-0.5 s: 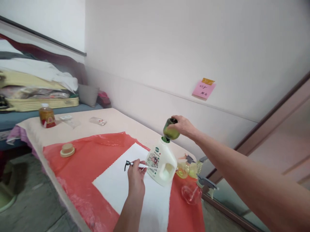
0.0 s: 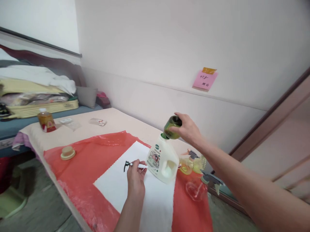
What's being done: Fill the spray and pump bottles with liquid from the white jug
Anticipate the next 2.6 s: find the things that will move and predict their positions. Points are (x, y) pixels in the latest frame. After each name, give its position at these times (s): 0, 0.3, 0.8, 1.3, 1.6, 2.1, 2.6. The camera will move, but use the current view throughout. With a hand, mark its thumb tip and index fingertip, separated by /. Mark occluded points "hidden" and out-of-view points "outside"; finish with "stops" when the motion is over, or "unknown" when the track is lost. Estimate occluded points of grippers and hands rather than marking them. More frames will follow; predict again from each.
dark green bottle: (172, 128) (188, 155) (182, 177) (174, 184) (168, 182) (166, 187) (168, 188)
black pump head with tube: (131, 164) (129, 164) (130, 164) (151, 169) (146, 166) (146, 165) (150, 164)
left hand: (140, 159)/(139, 161) (135, 158)/(136, 161) (136, 158)/(137, 161) (158, 167)/(158, 171) (152, 164)/(153, 169) (152, 163)/(152, 169) (156, 164)/(155, 170)
right hand: (171, 128)/(175, 114) (193, 156)/(200, 147) (188, 180)/(191, 171) (178, 187)/(177, 179) (175, 192)/(170, 177) (173, 187)/(164, 182) (173, 184)/(157, 192)

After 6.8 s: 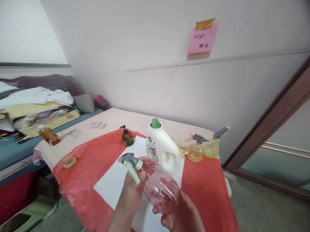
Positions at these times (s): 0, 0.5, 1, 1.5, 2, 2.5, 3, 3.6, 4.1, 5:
clear pink bottle: (160, 190) (151, 192) (154, 192) (150, 192) (153, 196) (177, 168) (173, 125) (156, 108) (161, 113) (168, 181)
grey spray head with mint trigger: (130, 162) (119, 165) (119, 167) (114, 168) (121, 168) (92, 172) (96, 169) (95, 169) (97, 169) (110, 167)
left hand: (145, 169)/(148, 161) (133, 158)/(136, 165) (133, 159)/(135, 166) (128, 160)/(131, 166) (134, 161)/(137, 168) (102, 159)/(107, 164) (106, 158)/(110, 164) (106, 158)/(109, 163) (108, 158)/(112, 164) (121, 157)/(124, 163)
right hand: (176, 188)/(161, 180) (156, 214)/(165, 179) (172, 186)/(157, 179) (163, 204)/(163, 178) (167, 185)/(151, 184) (189, 171)/(184, 159) (173, 126)/(183, 111) (151, 106)/(161, 89) (158, 113)/(171, 95) (184, 183)/(182, 169)

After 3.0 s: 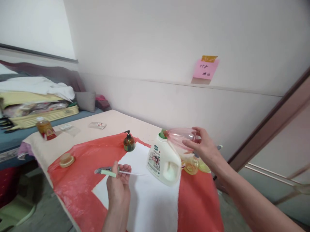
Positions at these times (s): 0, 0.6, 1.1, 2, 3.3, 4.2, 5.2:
clear pink bottle: (183, 138) (172, 122) (176, 126) (171, 190) (166, 200) (158, 197) (155, 208)
grey spray head with mint trigger: (108, 171) (106, 171) (108, 170) (122, 169) (146, 173) (138, 170) (148, 165)
left hand: (118, 161)/(120, 167) (117, 161)/(120, 166) (119, 161)/(122, 167) (131, 162)/(132, 168) (155, 170)/(158, 171) (149, 168)/(149, 173) (151, 169)/(153, 174)
right hand: (185, 139)/(192, 127) (169, 120)/(176, 106) (174, 127)/(184, 112) (188, 191)/(185, 179) (183, 193)/(172, 199) (173, 199)/(166, 192) (172, 201)/(157, 204)

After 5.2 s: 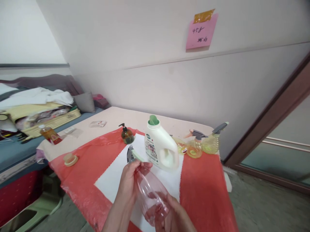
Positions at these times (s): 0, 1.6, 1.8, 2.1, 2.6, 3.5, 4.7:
clear pink bottle: (153, 195) (116, 143) stops
grey spray head with mint trigger: (132, 155) (112, 130) stops
smooth clear yellow bottle: (195, 149) (195, 149) (195, 149) (197, 150) (167, 190) (158, 198) (154, 188)
grey spray head with peach trigger: (198, 134) (198, 134) (198, 134) (203, 139) (141, 166) (134, 167) (121, 165)
left hand: (139, 160)/(142, 164) (224, 182)/(215, 163) (214, 140)/(215, 127) (212, 143)/(212, 142) (156, 174)/(148, 162) (150, 170)/(152, 174) (136, 160)/(137, 166)

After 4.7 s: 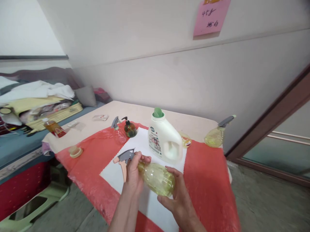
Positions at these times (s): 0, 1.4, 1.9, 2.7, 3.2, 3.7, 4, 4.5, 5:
smooth clear yellow bottle: (158, 179) (171, 111) (157, 99) (159, 99) (180, 139) (170, 171) (162, 173) (165, 173) (165, 179)
grey spray head with peach trigger: (125, 157) (98, 161) (97, 161) (98, 160) (99, 160) (104, 158) (120, 158) (132, 160) (135, 159)
left hand: (141, 152)/(141, 157) (110, 150)/(114, 154) (110, 150)/(113, 154) (111, 149)/(114, 153) (112, 148)/(115, 152) (116, 148)/(120, 152) (129, 148)/(137, 154) (143, 151)/(151, 155) (149, 154)/(154, 159)
right hand: (159, 196)/(169, 171) (171, 116)/(180, 98) (154, 97)/(165, 77) (155, 101)/(164, 83) (186, 140)/(187, 133) (179, 174)/(181, 159) (168, 183)/(173, 164) (168, 186)/(177, 164) (174, 175)/(169, 174)

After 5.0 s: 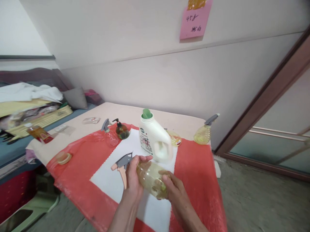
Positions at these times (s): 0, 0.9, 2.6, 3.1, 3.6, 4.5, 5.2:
smooth clear yellow bottle: (153, 179) (147, 177) (95, 149) (99, 148) stops
grey spray head with peach trigger: (123, 162) (120, 157) (83, 140) (91, 137) stops
ribbed yellow spray bottle: (175, 139) (175, 139) (175, 139) (175, 139) (175, 139) (224, 128) (160, 179)
left hand: (138, 155)/(143, 160) (132, 152)/(135, 159) (91, 139)/(90, 142) (95, 144)/(85, 144) (203, 162)/(196, 143) (222, 143)/(195, 123) (136, 170)/(142, 154)
right hand: (162, 174)/(158, 173) (147, 195)/(157, 166) (154, 173)/(153, 178) (158, 171)/(155, 176) (187, 167)/(180, 167) (203, 163)/(189, 162) (174, 175)/(156, 180)

